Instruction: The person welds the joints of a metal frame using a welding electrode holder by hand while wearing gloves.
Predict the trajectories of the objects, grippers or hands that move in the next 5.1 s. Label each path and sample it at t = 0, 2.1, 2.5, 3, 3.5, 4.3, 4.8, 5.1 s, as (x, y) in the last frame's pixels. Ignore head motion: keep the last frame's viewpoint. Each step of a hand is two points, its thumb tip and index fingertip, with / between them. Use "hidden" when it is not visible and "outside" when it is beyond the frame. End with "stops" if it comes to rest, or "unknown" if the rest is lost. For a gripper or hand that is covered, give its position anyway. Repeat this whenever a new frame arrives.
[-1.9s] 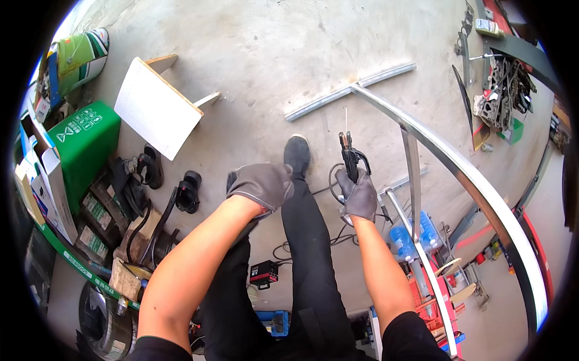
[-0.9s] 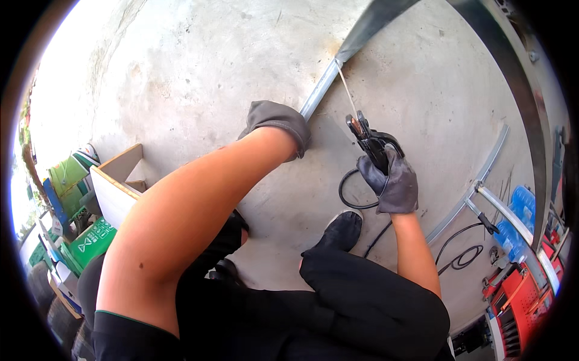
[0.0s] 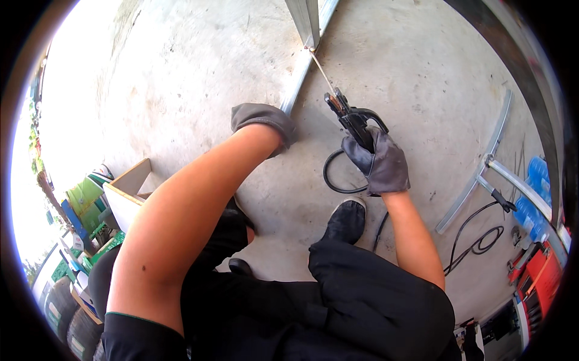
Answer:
black welding electrode holder with rod: (353, 122) (343, 133) (329, 121) (333, 120) (331, 126) (329, 116) (336, 120) (327, 133)
right hand: (347, 140)/(359, 133) (334, 150)/(345, 147) (321, 138)/(336, 137) (327, 139)/(340, 139) (329, 146)/(340, 142) (326, 136)/(338, 134) (331, 139)/(343, 136) (330, 150)/(343, 140)

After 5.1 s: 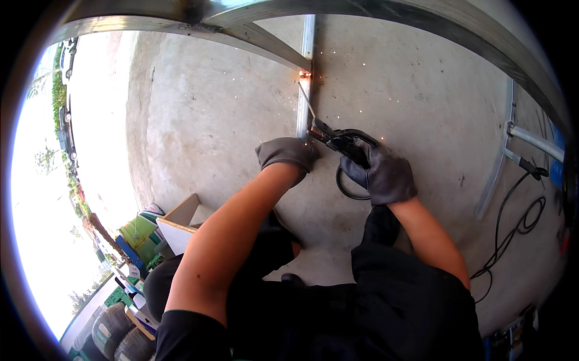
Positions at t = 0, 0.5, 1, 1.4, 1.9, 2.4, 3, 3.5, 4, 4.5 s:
black welding electrode holder with rod: (344, 144) (338, 128) (342, 130) (344, 130) (364, 137) (366, 118) (376, 128) (366, 114) (371, 116) (373, 122)
right hand: (350, 159)/(361, 147) (345, 145)/(362, 133) (354, 147)/(366, 133) (353, 148)/(362, 128) (372, 151)/(386, 138) (378, 130)/(381, 114) (382, 141)/(384, 122) (380, 126)/(380, 109) (383, 130)/(385, 111) (385, 132)/(385, 117)

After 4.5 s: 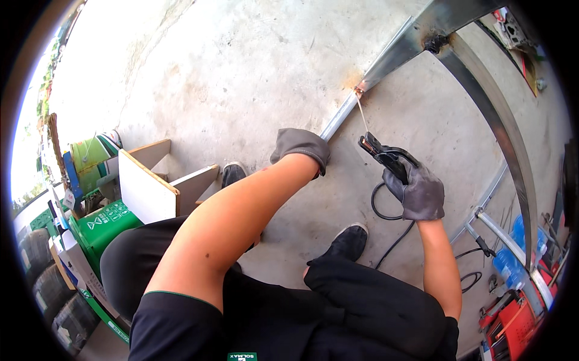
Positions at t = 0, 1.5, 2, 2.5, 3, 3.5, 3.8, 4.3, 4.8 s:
black welding electrode holder with rod: (386, 158) (438, 195) (448, 196) (446, 221) (365, 166) (375, 159) (398, 168) (388, 163) (378, 159)
left hand: (308, 157)/(305, 155) (307, 153)/(296, 149) (353, 253)/(353, 252) (345, 272)/(348, 266) (300, 159)/(292, 152) (318, 160)/(313, 147) (314, 158)/(313, 150) (314, 159)/(314, 154) (320, 158)/(310, 150)
right hand: (392, 171)/(398, 159) (444, 193)/(425, 176) (446, 199)/(427, 180) (421, 225)/(409, 221) (361, 181)/(371, 179) (370, 176)/(382, 176) (376, 179)/(385, 189) (382, 180)/(394, 183) (376, 176)/(388, 177)

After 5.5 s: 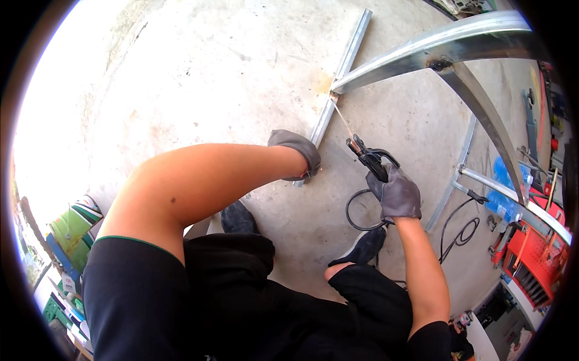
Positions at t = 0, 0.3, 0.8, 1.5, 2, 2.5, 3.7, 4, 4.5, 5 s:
black welding electrode holder with rod: (369, 159) (366, 152) (370, 154) (370, 154) (371, 151) (370, 151) (361, 169) (357, 162) (358, 175) (356, 153)
right hand: (371, 175)/(380, 172) (370, 166)/(379, 167) (372, 168)/(381, 169) (370, 169)/(379, 169) (369, 166)/(379, 167) (368, 166)/(378, 167) (361, 183)/(368, 179) (365, 179)/(374, 172) (364, 189)/(372, 178) (361, 168)/(369, 163)

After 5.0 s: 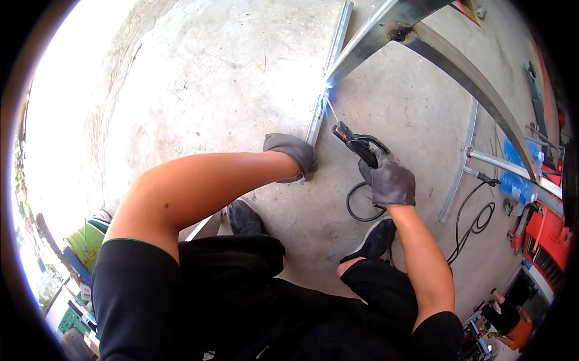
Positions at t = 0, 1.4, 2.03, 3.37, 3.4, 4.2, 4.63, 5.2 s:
black welding electrode holder with rod: (357, 146) (358, 139) (380, 142) (409, 179) (410, 179) (345, 132) (361, 129) (376, 116)
left hand: (308, 165)/(295, 164) (305, 165)/(293, 164) (306, 164)/(292, 164) (402, 163)/(400, 158) (403, 161)/(400, 156) (302, 171)/(285, 179) (296, 173)/(281, 176) (285, 174)/(277, 175)
right hand: (363, 161)/(372, 155) (362, 158)/(374, 155) (370, 163)/(366, 173) (398, 201)/(401, 199) (398, 200)/(402, 197) (354, 148)/(362, 142) (358, 153)/(352, 164) (365, 128)/(356, 142)

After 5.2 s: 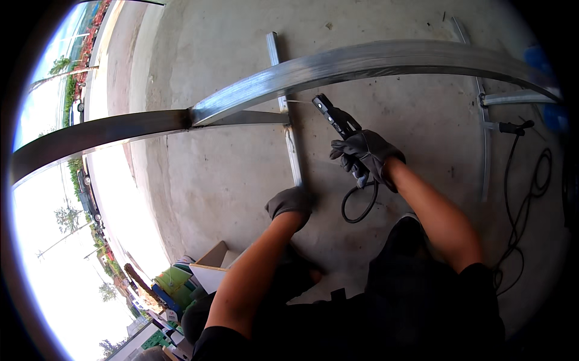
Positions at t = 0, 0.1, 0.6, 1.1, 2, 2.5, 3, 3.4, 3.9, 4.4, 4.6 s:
black welding electrode holder with rod: (342, 122) (335, 125) (344, 143) (343, 142) (351, 145) (328, 157) (330, 154) (317, 184) (328, 159) stops
right hand: (334, 140)/(334, 155) (328, 146)/(332, 161) (336, 162)/(338, 176) (332, 160)/(331, 174) (342, 162)/(335, 177) (328, 182)/(338, 186) (328, 178)/(338, 182) (326, 200)/(341, 187) (331, 179)/(345, 175) stops

